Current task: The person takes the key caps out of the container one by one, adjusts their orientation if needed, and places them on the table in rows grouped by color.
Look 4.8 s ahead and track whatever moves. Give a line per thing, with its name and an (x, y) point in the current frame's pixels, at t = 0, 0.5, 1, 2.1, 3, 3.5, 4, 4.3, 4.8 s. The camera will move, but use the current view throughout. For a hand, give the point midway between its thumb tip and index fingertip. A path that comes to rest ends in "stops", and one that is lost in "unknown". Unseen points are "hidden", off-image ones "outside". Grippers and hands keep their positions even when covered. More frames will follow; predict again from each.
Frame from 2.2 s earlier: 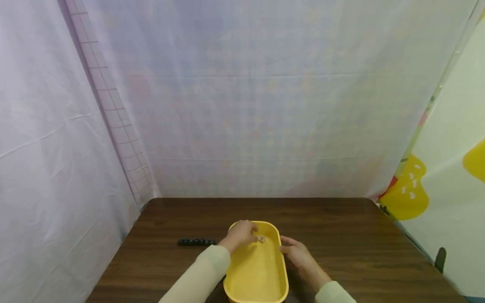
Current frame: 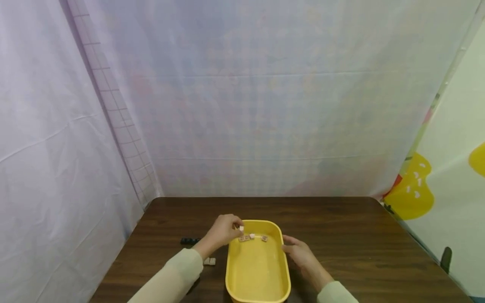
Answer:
cream key cap: (242, 228) (215, 232) (198, 248) (201, 260) stops
left hand: (250, 227) (226, 229) (208, 246) (210, 260) (220, 238) (256, 225) (272, 232) (270, 237) (272, 243)

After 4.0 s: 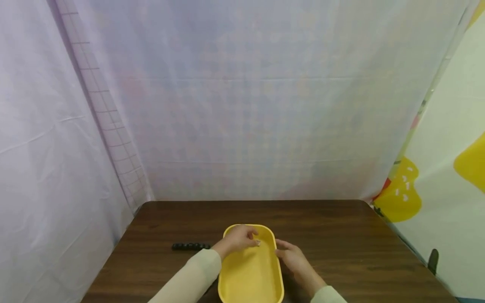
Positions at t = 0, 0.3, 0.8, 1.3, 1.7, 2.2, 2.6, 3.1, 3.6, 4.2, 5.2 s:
cream key cap: (258, 242) (258, 242) (257, 250) (258, 254) (256, 245) (253, 240) (246, 232) (213, 229) (188, 247) (185, 262) (187, 266)
left hand: (265, 236) (263, 241) (265, 247) (266, 251) (263, 245) (262, 239) (255, 229) (224, 227) (198, 245) (195, 261) (196, 264)

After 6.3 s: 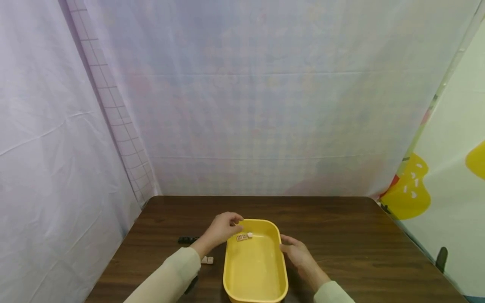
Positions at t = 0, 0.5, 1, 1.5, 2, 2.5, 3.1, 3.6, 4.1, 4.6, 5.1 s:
cream key cap: (250, 235) (252, 239) (253, 243) (255, 247) (257, 249) hidden hidden (260, 255) hidden hidden hidden
left hand: (251, 222) (262, 228) unknown

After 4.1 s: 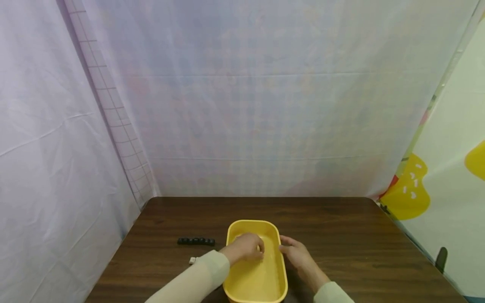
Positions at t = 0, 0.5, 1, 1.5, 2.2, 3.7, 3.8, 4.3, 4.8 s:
cream key cap: hidden hidden hidden (255, 245) (219, 229) (187, 260) (187, 260) (186, 261) hidden
left hand: (269, 253) (269, 253) (266, 253) (264, 245) (229, 227) (195, 260) (195, 258) (218, 233) (246, 230)

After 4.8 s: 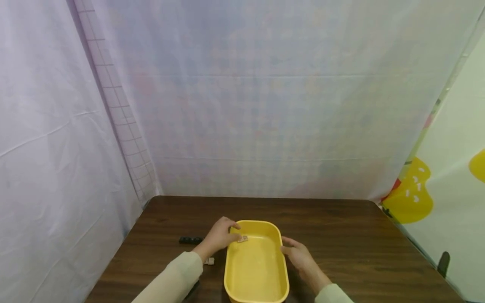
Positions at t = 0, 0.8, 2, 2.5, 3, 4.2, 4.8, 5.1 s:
cream key cap: (240, 240) hidden (247, 230) (246, 230) (246, 228) (190, 238) (181, 257) (183, 258)
left hand: (248, 230) (248, 240) (256, 230) (256, 230) (256, 227) (201, 236) (191, 256) (192, 257)

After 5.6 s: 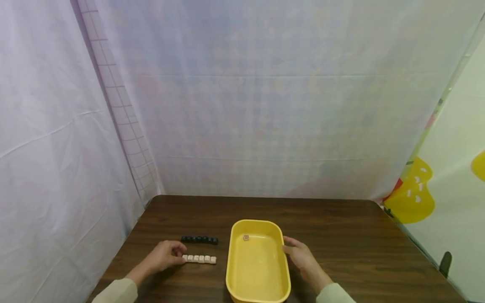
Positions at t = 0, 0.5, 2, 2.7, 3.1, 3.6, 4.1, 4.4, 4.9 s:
cream key cap: (246, 238) (246, 238) hidden (253, 227) (252, 228) (253, 227) (226, 224) (194, 233) (176, 253)
left hand: (195, 254) (218, 232) (254, 238) (262, 227) (261, 227) (262, 225) (236, 222) (204, 230) (187, 252)

